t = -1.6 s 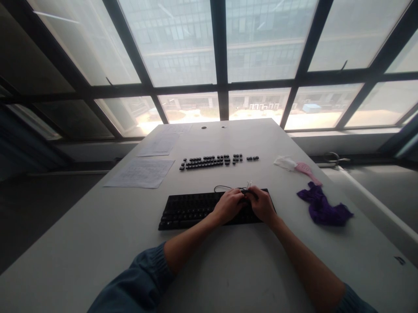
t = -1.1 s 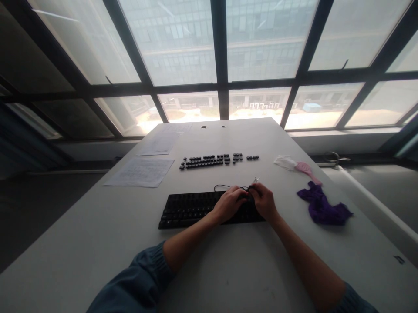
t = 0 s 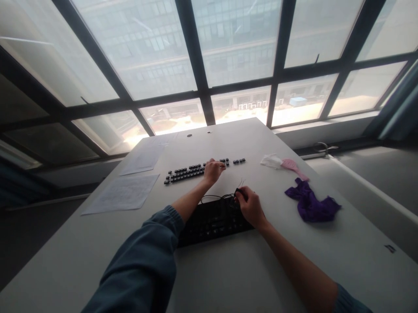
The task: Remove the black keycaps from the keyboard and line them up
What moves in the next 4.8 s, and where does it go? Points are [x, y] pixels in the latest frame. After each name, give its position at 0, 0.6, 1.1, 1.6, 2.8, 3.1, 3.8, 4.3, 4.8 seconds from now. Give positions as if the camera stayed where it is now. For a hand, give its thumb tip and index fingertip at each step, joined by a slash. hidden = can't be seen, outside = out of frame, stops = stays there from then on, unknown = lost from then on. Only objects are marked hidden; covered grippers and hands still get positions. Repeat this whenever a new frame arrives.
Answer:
wire keycap puller: [238, 191] [237, 191] [237, 191] [236, 191] [236, 191] [236, 191] [242, 188] [233, 201] [243, 194]
left hand: [226, 167]/[226, 168] [221, 165]/[222, 163] [224, 168]/[225, 168] [224, 168]/[224, 168] [220, 169]/[219, 167] [220, 169]/[220, 167] [223, 183]/[225, 182] [233, 211]/[235, 207] [239, 209]/[240, 207]
right hand: [237, 192]/[236, 195] [237, 193]/[236, 194] [236, 192]/[235, 194] [236, 192]/[236, 195] [235, 193]/[235, 195] [236, 192]/[235, 194] [242, 189]/[241, 191] [236, 201]/[236, 207] [241, 197]/[241, 200]

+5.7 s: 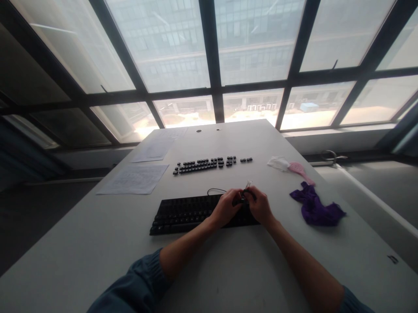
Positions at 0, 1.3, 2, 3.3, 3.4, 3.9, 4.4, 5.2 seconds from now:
wire keycap puller: [246, 191] [249, 187] [249, 186] [266, 189] [266, 190] [267, 185] [268, 184] [271, 191]
black keycap: hidden [243, 196] [235, 163] stops
left hand: [241, 205]/[244, 193] [241, 198]/[243, 195] [236, 164]/[236, 164] [241, 203]/[246, 201] [241, 203]/[246, 201] [246, 207]/[247, 201] [247, 206]/[247, 201] [245, 203]/[246, 201]
right hand: [247, 193]/[245, 195] [249, 189]/[248, 192] [249, 189]/[247, 189] [266, 187]/[267, 190] [265, 187]/[265, 190] [266, 183]/[265, 186] [267, 183]/[267, 186] [272, 190]/[271, 194]

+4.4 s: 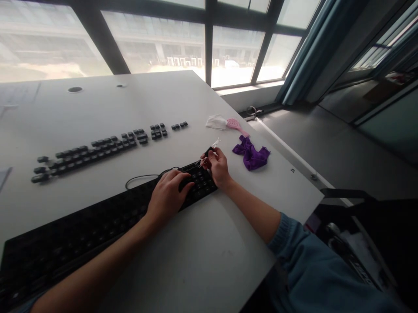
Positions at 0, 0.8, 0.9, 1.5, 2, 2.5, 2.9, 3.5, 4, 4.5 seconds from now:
wire keycap puller: [210, 150] [215, 157] [216, 157] [215, 158] [213, 159] [208, 154] [204, 154] [201, 158] [196, 163] [191, 166]
right hand: [209, 149]/[209, 153] [215, 156]/[215, 161] [214, 156]/[215, 160] [214, 156]/[214, 161] [212, 158]/[212, 163] [206, 152]/[208, 156] [203, 152]/[204, 157] [197, 162]/[196, 163] [194, 165]/[192, 168] [192, 168]/[191, 173]

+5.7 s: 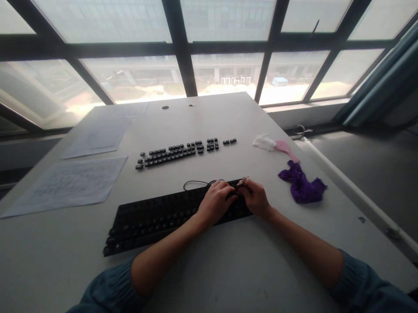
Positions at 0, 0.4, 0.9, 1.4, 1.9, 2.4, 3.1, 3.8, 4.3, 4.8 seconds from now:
wire keycap puller: [240, 184] [244, 181] [245, 178] [245, 177] [246, 175] [245, 175] [240, 183] [243, 183] [245, 181] [241, 184]
black keycap: hidden hidden hidden [237, 185] [225, 144] [224, 145] [229, 146] stops
left hand: [236, 197]/[235, 195] [237, 195]/[237, 192] [235, 196]/[239, 188] [235, 187]/[237, 184] [228, 147]/[228, 146] [226, 146]/[226, 143] [229, 193]/[233, 193] [239, 196]/[239, 192] stops
right hand: [240, 188]/[239, 190] [243, 184]/[241, 186] [244, 179]/[244, 181] [246, 175]/[246, 178] [246, 175]/[244, 177] [246, 175]/[243, 176] [244, 183]/[242, 187] [244, 186]/[243, 189] [246, 184]/[244, 187] [243, 185]/[240, 188]

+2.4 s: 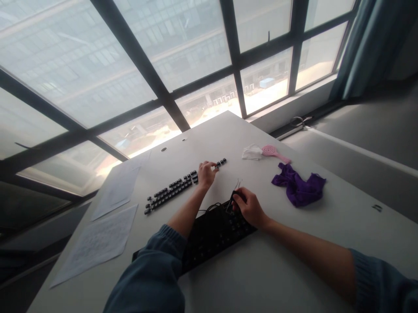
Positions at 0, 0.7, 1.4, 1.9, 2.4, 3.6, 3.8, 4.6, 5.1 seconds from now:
wire keycap puller: [234, 195] [229, 204] [233, 203] [234, 201] [232, 204] [235, 199] [235, 198] stops
left hand: [217, 168]/[216, 166] [223, 217]/[227, 216] [235, 217]/[235, 213] [235, 215]/[234, 211] [234, 215]/[234, 212] [235, 215]/[235, 208] [234, 215]/[233, 209] [233, 215]/[235, 210] [225, 206]/[225, 201]
right hand: [233, 195]/[233, 196] [232, 203]/[232, 208] [235, 206]/[234, 209] [236, 204]/[235, 207] [233, 205]/[232, 209] [234, 201]/[235, 204] [235, 201]/[235, 202] [236, 198]/[236, 198] [236, 196]/[236, 197]

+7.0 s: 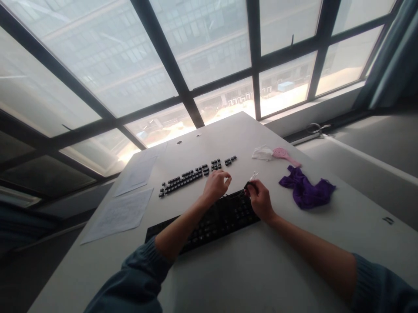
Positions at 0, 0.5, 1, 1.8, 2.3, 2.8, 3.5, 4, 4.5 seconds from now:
wire keycap puller: [248, 185] [241, 194] [246, 191] [250, 185] stops
black keycap: hidden hidden hidden [246, 194] [229, 175] [234, 159] [230, 160] [227, 164] [228, 163]
left hand: [230, 178]/[231, 179] [235, 201]/[239, 201] [246, 203]/[244, 200] [245, 201]/[246, 194] [231, 176]/[231, 173] [236, 161]/[236, 160] [231, 160]/[229, 156] [228, 165]/[226, 165] [228, 164]/[225, 166]
right hand: [248, 185]/[248, 186] [242, 194]/[241, 198] [246, 192]/[245, 195] [250, 185]/[250, 190] [252, 181]/[251, 187] [250, 181]/[249, 186] stops

